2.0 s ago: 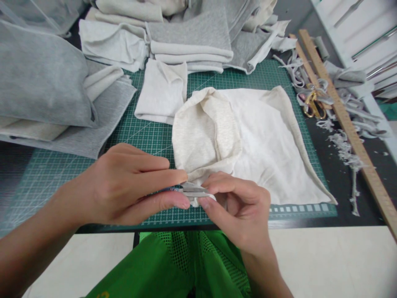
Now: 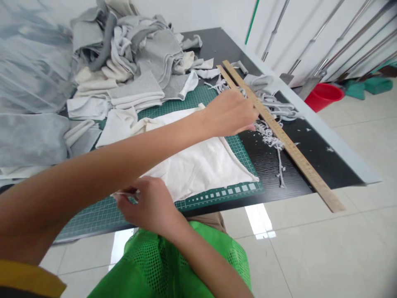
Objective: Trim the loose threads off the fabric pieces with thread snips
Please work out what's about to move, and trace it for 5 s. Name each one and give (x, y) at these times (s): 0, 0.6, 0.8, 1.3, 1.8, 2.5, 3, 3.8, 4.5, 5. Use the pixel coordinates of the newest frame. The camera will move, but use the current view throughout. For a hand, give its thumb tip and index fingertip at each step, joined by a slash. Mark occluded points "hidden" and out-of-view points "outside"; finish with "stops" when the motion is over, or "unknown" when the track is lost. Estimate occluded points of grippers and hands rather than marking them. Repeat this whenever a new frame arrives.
cream fabric piece: (189, 161) (179, 154) (171, 153) (161, 153) (161, 152) (164, 158) (161, 162) (161, 162) (165, 162) (159, 163)
blue thread snips: hidden (96, 142) (102, 157) (93, 175) (101, 184) (81, 156) (108, 150) (130, 159) (109, 152) (129, 154)
left hand: (256, 123)/(247, 114) (105, 147)/(123, 139) (109, 162)/(123, 155) (96, 186)/(108, 177) (103, 194)/(113, 184) (91, 161)/(103, 152) (113, 150)/(125, 146) (136, 162)/(143, 153) (121, 153)/(125, 147) (139, 157)/(149, 146)
right hand: (119, 197)/(119, 202) (116, 192)/(120, 191) (115, 193)/(116, 191) (115, 192)/(111, 190) (116, 191)/(110, 188) (104, 213)/(94, 218) (135, 207)/(108, 204) (240, 183)/(243, 171) (236, 182)/(234, 177) (193, 171)/(204, 167)

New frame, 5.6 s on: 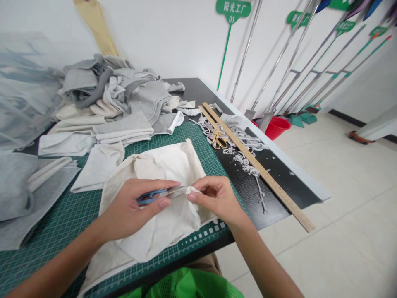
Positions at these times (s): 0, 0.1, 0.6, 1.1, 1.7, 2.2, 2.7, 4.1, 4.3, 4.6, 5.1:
cream fabric piece: (152, 203) (149, 204) (150, 188) (147, 186) (147, 182) (146, 183) (146, 183) (130, 214) stops
blue thread snips: (160, 195) (161, 196) (171, 202) (176, 203) (180, 202) (181, 201) (181, 200) (171, 193) (169, 191) (161, 189) (149, 191)
left hand: (170, 199)/(179, 186) (172, 203)/(178, 186) (185, 205)/(186, 185) (188, 207)/(187, 186) (189, 203)/(186, 188) (186, 204)/(185, 189) (185, 202)/(185, 189) (179, 191)/(189, 187) (175, 189)/(185, 185) (168, 186)/(178, 183) (158, 189)/(166, 184)
right hand: (184, 204)/(189, 195) (184, 201)/(191, 195) (190, 196)/(193, 195) (191, 199)/(194, 193) (193, 200)/(195, 191) (191, 201)/(194, 193) (191, 199)/(194, 195) (249, 160)/(244, 168) (244, 158)/(243, 163) (234, 179)/(227, 177) (231, 218)/(215, 202)

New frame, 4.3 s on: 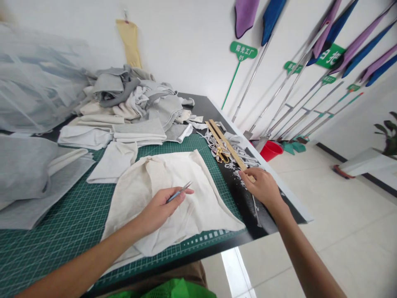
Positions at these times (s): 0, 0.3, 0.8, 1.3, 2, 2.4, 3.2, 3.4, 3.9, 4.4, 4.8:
cream fabric piece: (166, 200) (166, 200) (166, 200) (166, 200) (166, 200) (166, 200) (156, 196) (156, 193) (164, 197) (165, 197) (166, 200)
blue thread snips: (178, 193) (172, 190) (160, 191) (158, 190) (162, 190) (165, 193) (166, 195) (166, 198) (158, 141) (166, 160) (163, 173)
left hand: (186, 191)/(191, 190) (181, 188)/(186, 187) (170, 189)/(174, 187) (167, 188)/(171, 185) (169, 189)/(176, 187) (172, 192)/(178, 191) (171, 194)/(179, 192) (171, 198)/(179, 193) (171, 148)/(168, 146) (170, 171)/(159, 171) (168, 174)/(163, 180)
right hand: (243, 173)/(242, 177) (234, 191)/(227, 188) (229, 226)/(216, 209) (231, 217)/(226, 198) (235, 207)/(233, 192) (214, 183)/(209, 171) (196, 147)/(195, 147) (197, 149)/(197, 149) (192, 157)/(197, 163) (193, 175)/(192, 175) (185, 163)/(191, 179)

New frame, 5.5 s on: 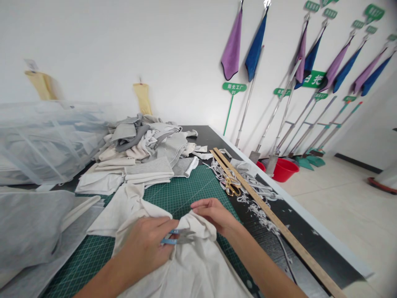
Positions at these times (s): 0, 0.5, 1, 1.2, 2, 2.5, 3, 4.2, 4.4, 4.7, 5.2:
cream fabric piece: (183, 261) (187, 250) (180, 246) (181, 245) (184, 255) (187, 247) (183, 253) (174, 246) (173, 244) (165, 262) (170, 247)
blue thread snips: (176, 238) (178, 235) (166, 210) (162, 206) (167, 190) outside outside (131, 204) (134, 205) (108, 241) outside
left hand: (166, 235)/(179, 233) (170, 235)/(181, 236) (165, 211)/(173, 209) (163, 205)/(168, 204) (173, 194)/(170, 188) outside/(185, 279) outside (131, 211)/(128, 205) (137, 208)/(131, 201) (117, 240)/(121, 218) outside
right hand: (193, 211)/(192, 206) (207, 198)/(207, 195) (201, 214)/(196, 203) (205, 204)/(201, 211) (221, 211)/(219, 213) (221, 213)/(222, 196) (242, 235)/(233, 212) unknown

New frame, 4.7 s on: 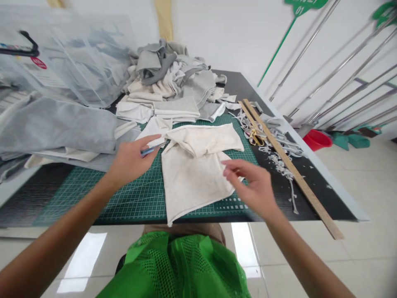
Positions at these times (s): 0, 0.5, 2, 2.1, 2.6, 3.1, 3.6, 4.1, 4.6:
cream fabric piece: (198, 166) (200, 162) (196, 162) (195, 162) (197, 160) (195, 158) stops
blue thread snips: (152, 149) (115, 214) (167, 212) (167, 211) (168, 207) (161, 204) (155, 195) (150, 192) (147, 189)
left hand: (159, 149)/(159, 137) (127, 209)/(134, 195) (164, 216)/(168, 200) (164, 215)/(168, 200) (166, 211)/(169, 198) (164, 203)/(170, 196) (155, 194)/(163, 196) (155, 185)/(158, 199) (146, 188)/(154, 192)
right hand: (225, 172)/(220, 166) (171, 221)/(163, 224) (173, 208)/(167, 210) (173, 208)/(169, 210) (172, 206)/(172, 205) (169, 198)/(171, 205) (160, 190)/(166, 197) stops

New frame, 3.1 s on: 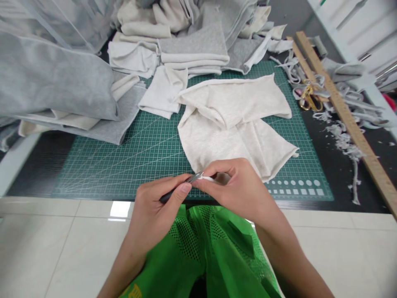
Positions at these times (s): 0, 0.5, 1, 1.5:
blue thread snips: (183, 186) (174, 174) (168, 171) (164, 167)
left hand: (186, 185)/(194, 177) (174, 174)/(183, 174) (174, 164)/(179, 179) (162, 168)/(173, 170)
right hand: (193, 180)/(196, 190) (181, 169)/(189, 179) (180, 165)/(187, 171) (181, 167)/(189, 175)

